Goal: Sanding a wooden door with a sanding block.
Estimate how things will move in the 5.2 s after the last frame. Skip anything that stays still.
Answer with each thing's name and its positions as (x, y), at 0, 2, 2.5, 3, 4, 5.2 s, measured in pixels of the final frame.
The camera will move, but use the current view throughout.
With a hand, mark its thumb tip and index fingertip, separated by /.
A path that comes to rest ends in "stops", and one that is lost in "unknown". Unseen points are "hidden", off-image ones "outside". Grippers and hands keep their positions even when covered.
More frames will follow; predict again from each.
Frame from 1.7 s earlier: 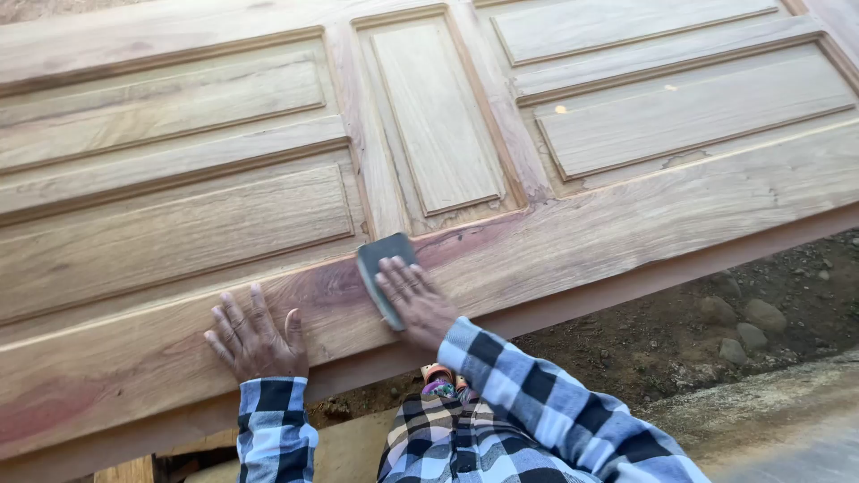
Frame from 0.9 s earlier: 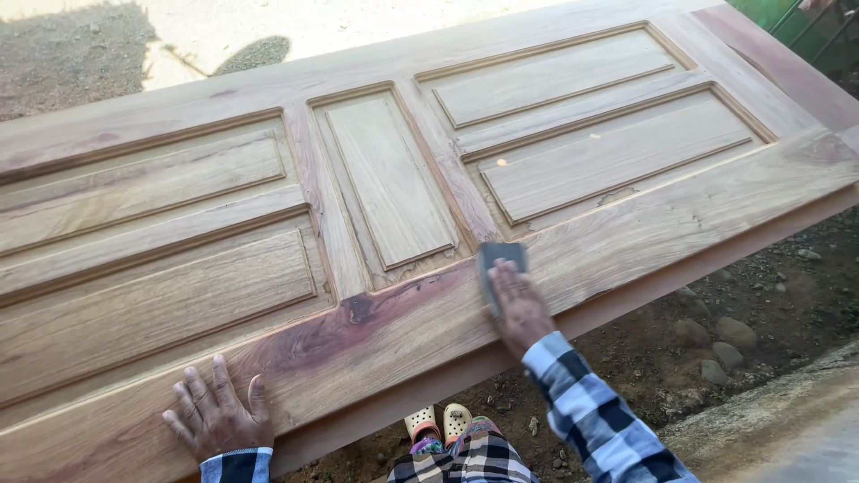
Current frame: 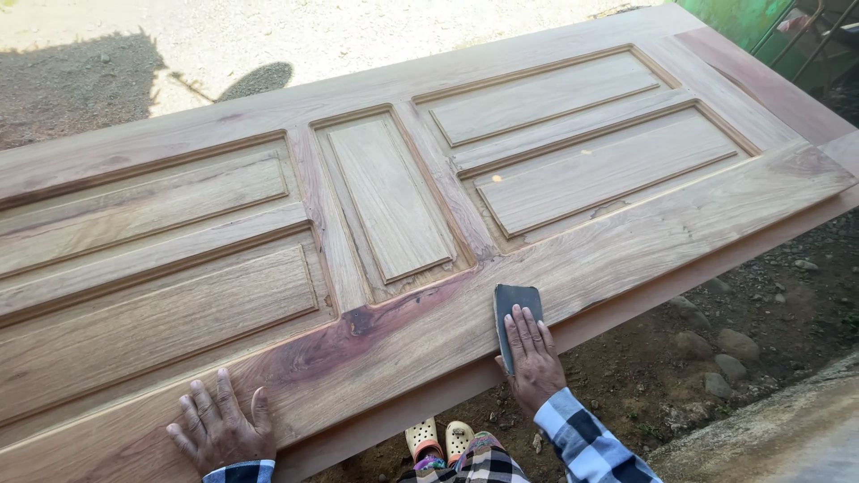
dark gray sanding block: (519, 325) (676, 217) (537, 295) (674, 244) (613, 278) (664, 223)
right hand: (495, 357)/(505, 318) (639, 231)/(659, 209) (535, 329)/(534, 290) (639, 265)/(656, 237) (596, 312)/(600, 273) (632, 239)/(647, 216)

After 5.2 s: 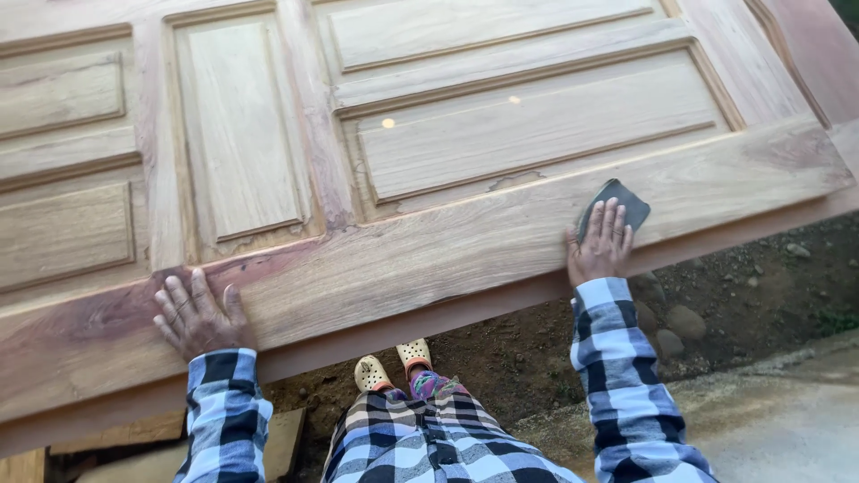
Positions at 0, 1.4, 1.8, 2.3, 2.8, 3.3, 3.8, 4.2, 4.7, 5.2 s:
dark gray sanding block: (611, 215) (339, 272) (366, 253) (629, 211) (417, 304) (568, 261) (525, 277) (612, 249) (442, 280) (611, 208)
right hand: (566, 227)/(597, 200) (325, 313)/(330, 264) (344, 285)/(354, 240) (582, 218)/(615, 194) (396, 344)/(406, 300) (536, 293)/(555, 255) (498, 309)/(517, 269) (572, 276)/(595, 242) (425, 319)/(437, 273) (571, 227)/(592, 197)

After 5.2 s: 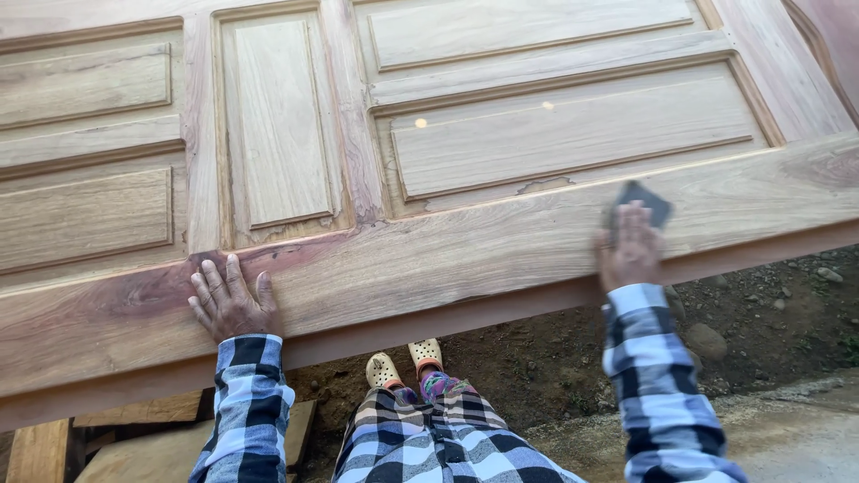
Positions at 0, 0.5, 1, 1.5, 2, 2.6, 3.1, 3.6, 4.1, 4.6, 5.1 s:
dark gray sanding block: (638, 215) (412, 250) (596, 217) (527, 287) (677, 256) (452, 274) (476, 264) (471, 231) (527, 222) (648, 232) (449, 311)
right hand: (595, 231)/(618, 203) (395, 289)/(405, 241) (553, 241)/(579, 206) (503, 319)/(522, 276) (634, 271)/(664, 242) (430, 316)/(440, 267) (456, 301)/(466, 256) (440, 262)/(460, 223) (497, 247)/(516, 211) (601, 243)/(635, 219) (433, 352)/(443, 304)

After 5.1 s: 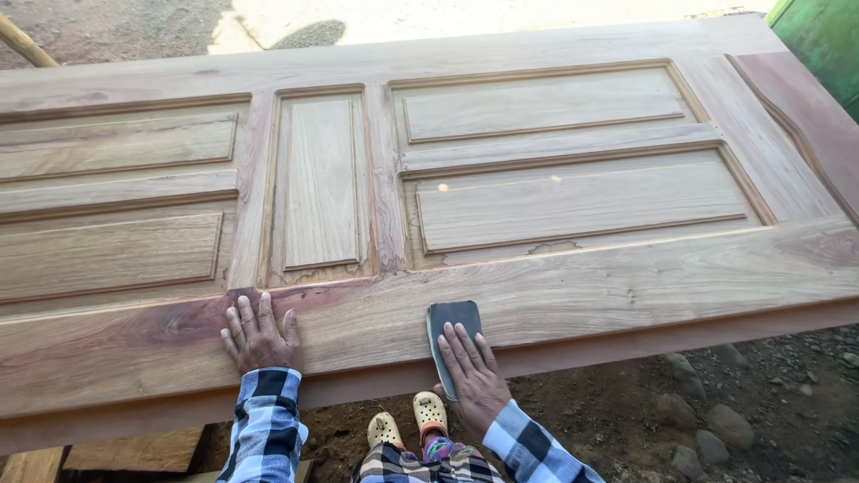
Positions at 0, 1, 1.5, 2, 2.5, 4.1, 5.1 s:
dark gray sanding block: (455, 343) (597, 325) (533, 320) (661, 268) (437, 300) (638, 291) (497, 263)
left hand: (292, 311)/(263, 293) (290, 305)/(262, 287) (291, 307)/(264, 290) (291, 306)/(264, 289) (293, 308)/(264, 291) (305, 327)/(273, 298) (362, 314)/(329, 291)
right hand: (438, 383)/(449, 335) (570, 355)/(586, 317) (509, 347)/(525, 310) (622, 277)/(647, 255) (417, 331)/(428, 290) (601, 298)/(630, 277) (487, 302)/(486, 257)

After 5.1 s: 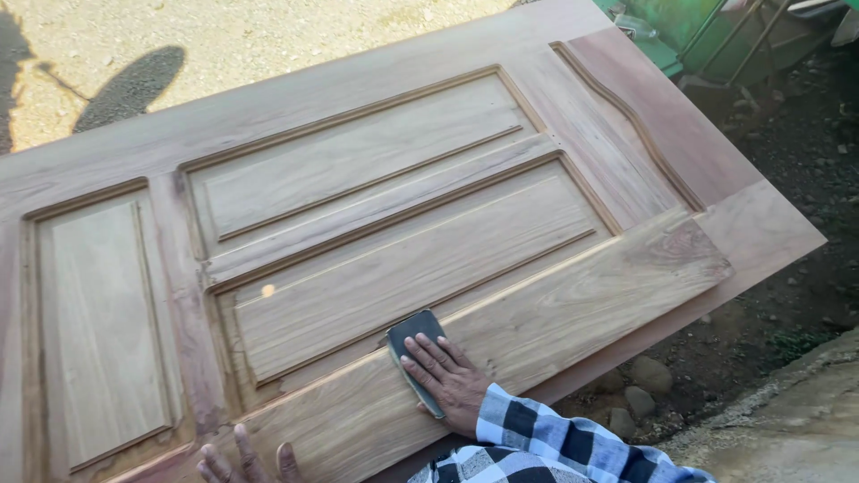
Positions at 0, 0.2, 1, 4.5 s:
dark gray sanding block: (420, 357) (431, 365) (451, 377) (719, 246)
left hand: (285, 445)/(241, 430) (288, 435)/(248, 422) (319, 443)/(273, 426) (323, 443)/(286, 427)
right hand: (416, 407)/(405, 356) (428, 415)/(416, 365) (444, 421)/(432, 375) (672, 248)/(710, 228)

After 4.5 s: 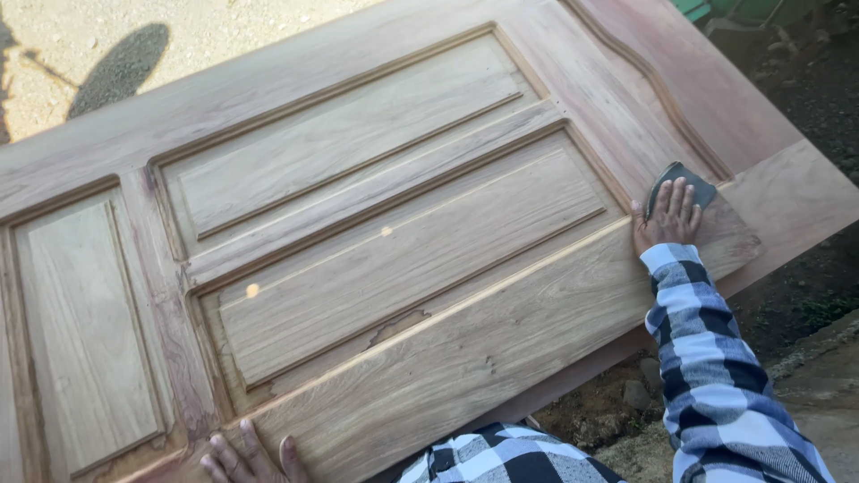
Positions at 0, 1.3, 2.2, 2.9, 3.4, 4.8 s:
dark gray sanding block: (678, 196) (546, 263) (598, 233) (687, 204) (511, 367) (719, 262)
left hand: (285, 440)/(242, 428) (284, 428)/(238, 413) (264, 434)/(215, 434) (298, 413)/(247, 417) (303, 405)/(250, 410) (298, 413)/(253, 417)
right hand: (633, 201)/(669, 178) (518, 301)/(536, 252) (577, 269)/(584, 221) (655, 234)/(671, 196) (508, 416)/(502, 366) (681, 295)/(701, 252)

